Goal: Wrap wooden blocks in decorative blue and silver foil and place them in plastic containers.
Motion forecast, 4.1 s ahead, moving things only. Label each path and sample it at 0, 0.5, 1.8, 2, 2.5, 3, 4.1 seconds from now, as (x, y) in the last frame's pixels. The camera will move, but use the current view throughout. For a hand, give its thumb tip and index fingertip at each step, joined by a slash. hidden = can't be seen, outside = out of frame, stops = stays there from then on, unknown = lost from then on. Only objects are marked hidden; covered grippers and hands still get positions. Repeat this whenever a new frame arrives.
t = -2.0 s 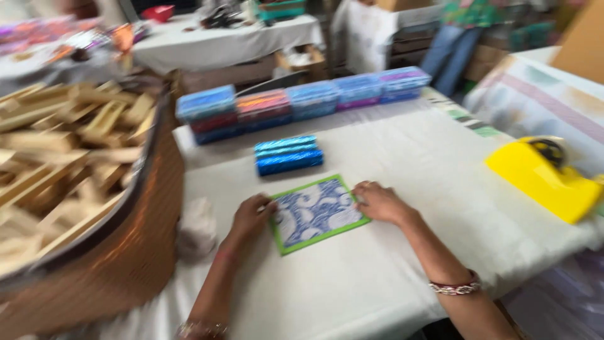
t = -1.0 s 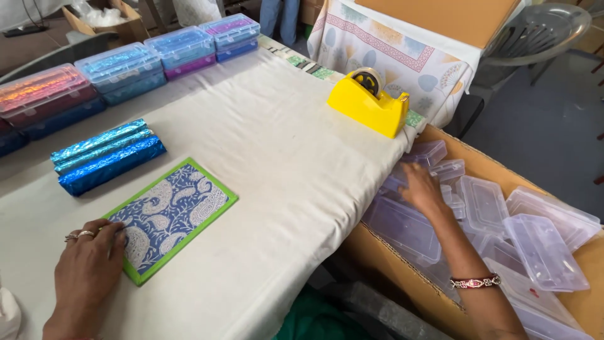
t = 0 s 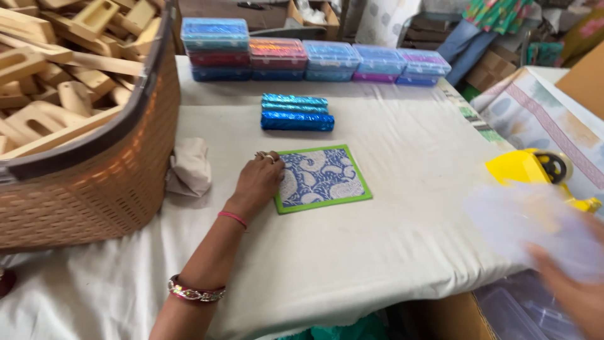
clear plastic container with hinged lid: (452, 231) (323, 159) (315, 180) (315, 180) (313, 177) stops
white wiping cloth: (190, 167) (190, 167) (297, 159) (345, 140) (337, 153) (307, 170) (322, 171)
left hand: (280, 173)/(280, 168) (269, 160)/(265, 148) (278, 138)/(282, 130) (292, 158)/(276, 130) (293, 215)/(267, 142) stops

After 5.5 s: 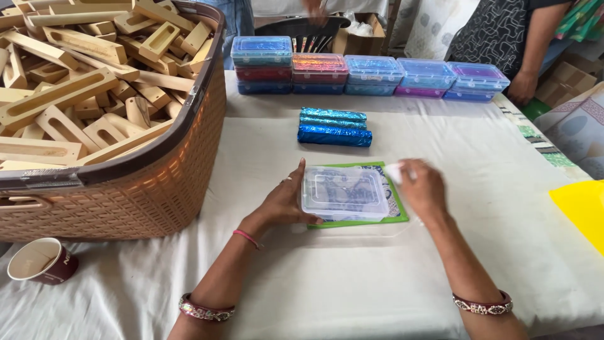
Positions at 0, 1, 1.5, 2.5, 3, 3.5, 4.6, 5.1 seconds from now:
clear plastic container with hinged lid: (344, 193) (329, 178) (336, 180) (318, 189) (323, 196) stops
white wiping cloth: (396, 172) (471, 196) (471, 196) (471, 196) (460, 194) (452, 187) (427, 208) (422, 212)
left hand: (319, 225)/(300, 158) (351, 212)/(320, 166) (341, 210)/(325, 173) (270, 152)/(286, 163) (275, 155)/(293, 167) (275, 155)/(293, 169) stops
right hand: (399, 171)/(398, 164) (361, 193)/(354, 191) (373, 180)/(376, 165) (416, 182)/(427, 158) (453, 196)/(457, 182) (473, 151)/(471, 148) (414, 206)/(411, 192) (409, 186)/(406, 178)

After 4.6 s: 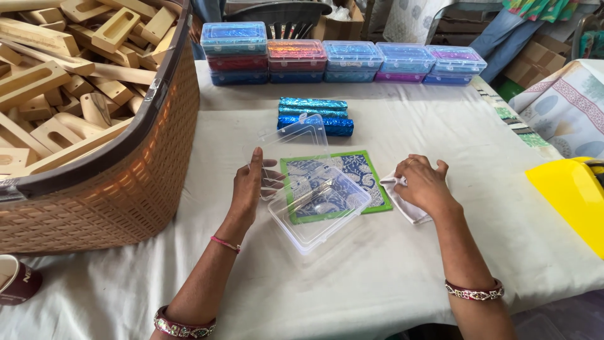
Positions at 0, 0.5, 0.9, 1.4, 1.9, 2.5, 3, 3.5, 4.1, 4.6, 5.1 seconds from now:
clear plastic container with hinged lid: (310, 191) (310, 191) (311, 191) (325, 190) stops
white wiping cloth: (413, 195) (409, 201) (409, 203) (400, 174) (376, 217) (354, 192) (342, 206) (329, 203) (356, 197) (361, 203) (322, 216)
left hand: (257, 150)/(275, 166) (257, 150)/(276, 167) (258, 150)/(274, 166) (339, 205)/(338, 176) (353, 207)/(343, 189) (314, 178)/(305, 175) (310, 177)/(309, 181) (299, 171)/(303, 181) (329, 201)/(331, 180) (318, 192)/(328, 182) (293, 168)/(314, 178)
right hand: (401, 193)/(398, 180) (395, 174)/(392, 166) (407, 185)/(401, 164) (416, 153)/(418, 142) (385, 182)/(381, 174) (382, 195)/(381, 187) (378, 177)/(382, 155) (349, 218)/(339, 207) (400, 168)/(397, 166) (404, 162)/(403, 152) (328, 246)/(326, 230)

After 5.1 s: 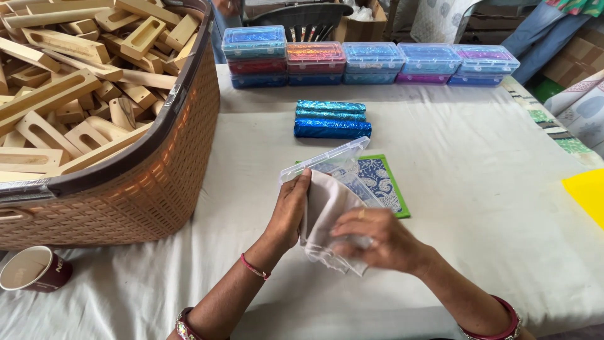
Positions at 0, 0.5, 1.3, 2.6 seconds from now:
white wiping cloth: (332, 219) (359, 214) (366, 218) (369, 191)
left hand: (306, 170)/(328, 180) (318, 172)/(321, 171) (338, 187)/(329, 188) (323, 179)/(306, 159)
right hand: (339, 249)/(337, 232) (358, 209)/(356, 200) (373, 212)/(377, 206) (380, 201)/(360, 178)

